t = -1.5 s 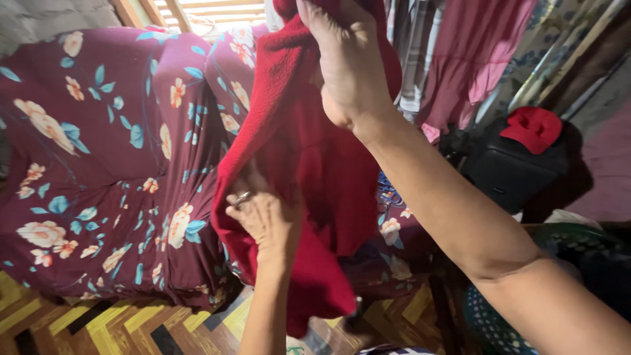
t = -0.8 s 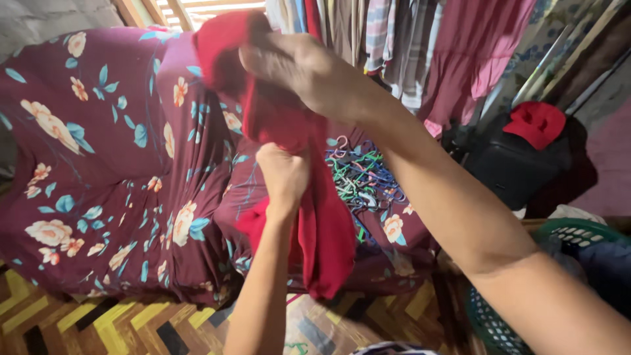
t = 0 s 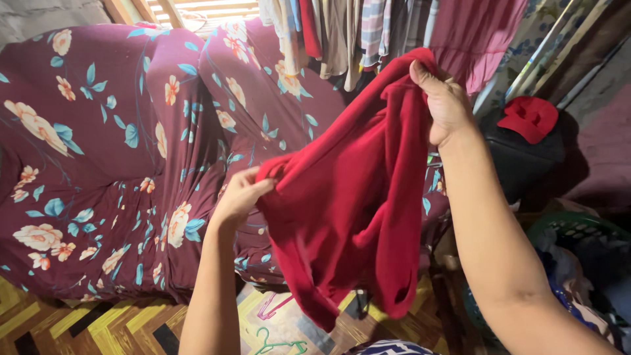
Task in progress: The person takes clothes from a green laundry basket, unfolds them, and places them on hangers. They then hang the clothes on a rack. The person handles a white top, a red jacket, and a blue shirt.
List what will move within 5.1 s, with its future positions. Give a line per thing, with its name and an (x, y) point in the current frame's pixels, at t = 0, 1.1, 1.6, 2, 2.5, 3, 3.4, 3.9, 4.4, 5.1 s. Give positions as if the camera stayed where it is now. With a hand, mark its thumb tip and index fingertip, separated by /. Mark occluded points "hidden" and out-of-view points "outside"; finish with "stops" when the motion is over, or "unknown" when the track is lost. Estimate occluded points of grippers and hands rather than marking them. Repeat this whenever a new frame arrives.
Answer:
red zip jacket: (350, 192) (380, 189) (319, 183) (253, 187) (300, 181) (338, 179) (338, 177) (334, 192) (315, 212) (312, 218)
black plastic hanger: hidden hidden hidden (419, 147) (419, 147) (419, 147) (412, 142) (480, 138) (432, 154) (337, 167)
left hand: (274, 184)/(280, 175) (321, 201)/(328, 193) (209, 132)/(217, 120) (204, 131)/(202, 117) (272, 153)/(271, 131) (331, 156)/(330, 146) (323, 161)/(322, 151) (318, 158)/(317, 149) (297, 168)/(302, 149) (268, 167)/(283, 147)
right hand: (419, 67)/(407, 72) (422, 45)/(406, 52) (417, 136)/(417, 132) (371, 208)/(371, 203) (383, 201)/(387, 193) (433, 185)/(436, 181) (422, 173)/(427, 168) (509, 181)/(515, 176) (496, 201)/(497, 195) (411, 182)/(412, 170)

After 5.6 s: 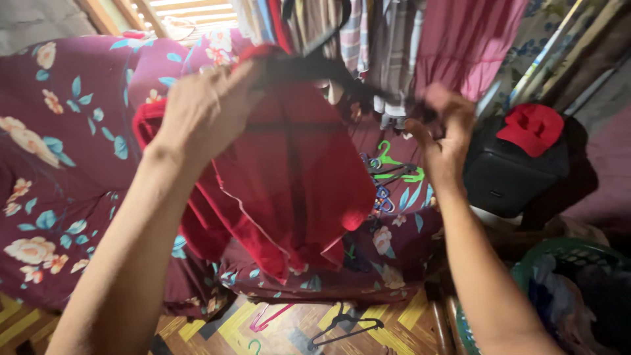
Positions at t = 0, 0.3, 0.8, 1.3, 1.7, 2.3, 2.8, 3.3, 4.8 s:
red zip jacket: (281, 173) (299, 161) (310, 181) (303, 188) (313, 188) (338, 200) (351, 188) (365, 183) (362, 178)
black plastic hanger: (311, 74) (342, 33) (291, 81) (279, 122) (303, 119) (324, 134) (339, 108) (397, 76) (391, 84)
left hand: (259, 94)/(249, 72) (279, 64)/(278, 20) (243, 107)/(240, 67) (243, 141)/(237, 115) (278, 148)/(266, 136) (306, 161)/(294, 143) (274, 151)/(287, 119) (247, 172)/(235, 150) (265, 167)/(255, 140)
right hand: (417, 121)/(431, 112) (357, 217)/(390, 191) (441, 130)/(442, 123) (453, 108)/(462, 101) (421, 128)/(432, 123) (362, 137)/(358, 108) (381, 113)/(371, 87) (418, 81)/(421, 66) (403, 89)/(409, 67)

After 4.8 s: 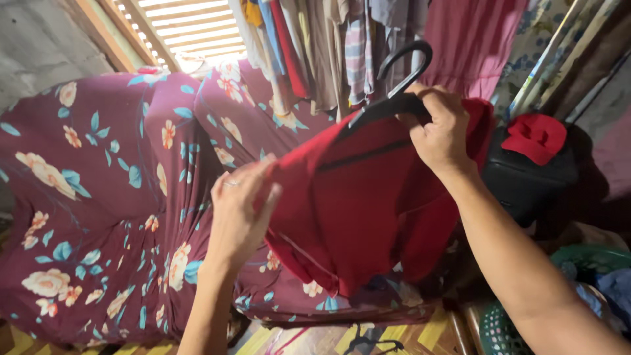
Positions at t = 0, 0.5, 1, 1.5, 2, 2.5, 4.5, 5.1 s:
red zip jacket: (370, 197) (347, 217) (301, 210) (338, 196) (472, 152) (612, 84) hidden outside
black plastic hanger: (392, 108) (347, 123) (304, 126) (349, 96) outside outside hidden hidden
left hand: (276, 189)/(266, 164) (315, 158)/(299, 139) (269, 155)/(257, 142) (305, 121)/(291, 111) (467, 19)/(441, 4) outside outside unknown
right hand: (404, 111)/(409, 92) (357, 130)/(361, 105) (423, 99)/(415, 108) (412, 124)/(413, 96) outside outside unknown

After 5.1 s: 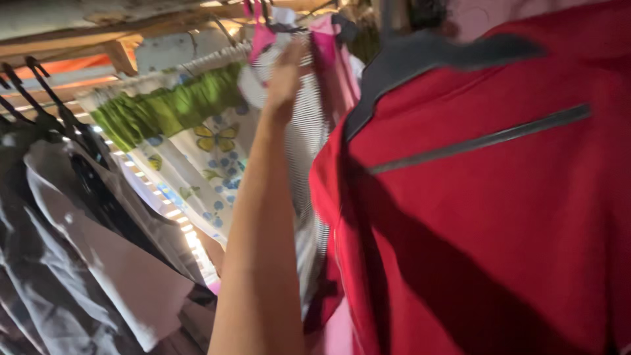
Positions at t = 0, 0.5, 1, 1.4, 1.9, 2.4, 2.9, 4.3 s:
red zip jacket: (483, 207) (367, 230) (251, 300) outside stops
black plastic hanger: (419, 59) (295, 86) hidden hidden hidden hidden hidden hidden
striped top on pink hanger: (306, 138) (265, 129) hidden hidden hidden hidden hidden hidden
left hand: (299, 45)/(304, 39) (254, 235)/(253, 224) outside outside outside outside outside outside
right hand: (509, 96)/(523, 77) (329, 64)/(332, 46) (282, 174)/(292, 161) outside/(338, 337) outside outside outside outside

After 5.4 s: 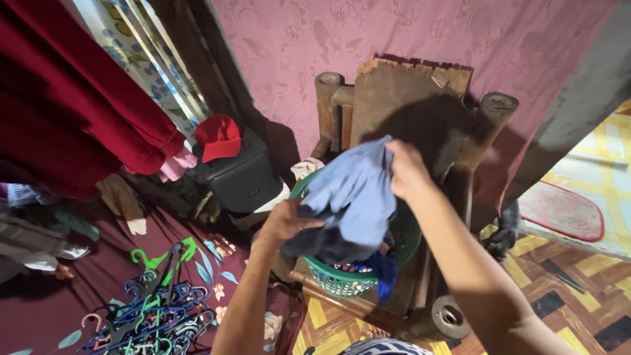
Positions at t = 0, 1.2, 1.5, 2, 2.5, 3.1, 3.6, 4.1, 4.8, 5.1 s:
light blue shirt: (350, 197) (357, 209) (321, 208) (324, 196) (324, 198) (325, 198) (302, 201) (317, 160) (302, 213) (310, 193)
left hand: (313, 215)/(304, 189) (335, 189)/(319, 158) (307, 176)/(305, 168) (292, 185)/(282, 172) (296, 185)/(284, 172) (305, 187)/(305, 177) (296, 175)/(301, 164) (232, 229)/(229, 228) (287, 180)/(296, 181) (266, 188)/(259, 178)
right hand: (387, 141)/(381, 144) (341, 175)/(333, 166) (355, 161)/(350, 152) (335, 153)/(337, 146) (337, 150)/(340, 146) (341, 147)/(339, 143) (319, 176)/(315, 164) (402, 18)/(392, 13) (316, 199)/(301, 153) (333, 142)/(323, 128)

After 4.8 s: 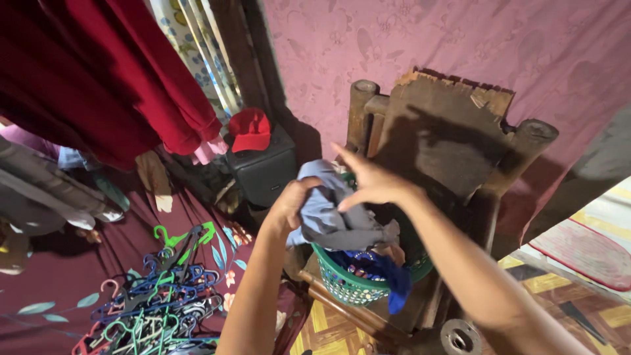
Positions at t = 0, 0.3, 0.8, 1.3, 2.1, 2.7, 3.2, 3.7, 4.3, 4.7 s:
light blue shirt: (330, 212) (341, 194) (342, 187) (341, 191) (313, 199) (279, 171) (246, 241) (217, 266) (182, 142) (253, 187)
left hand: (320, 178)/(328, 181) (298, 182)/(293, 172) (307, 178)/(302, 168) (309, 173)/(331, 182) (286, 169)/(305, 161) (246, 205)/(248, 199) (172, 177)/(183, 175) (126, 221)/(115, 219) (117, 203)/(113, 194) (161, 195)/(148, 191)
right hand: (345, 201)/(337, 155) (370, 148)/(362, 133) (366, 146)/(363, 134) (374, 150)/(364, 146) (331, 189)/(331, 181) (276, 88)/(260, 69) (270, 145)/(267, 139) (268, 201)/(257, 193) (299, 151)/(296, 148) (298, 125)/(281, 125)

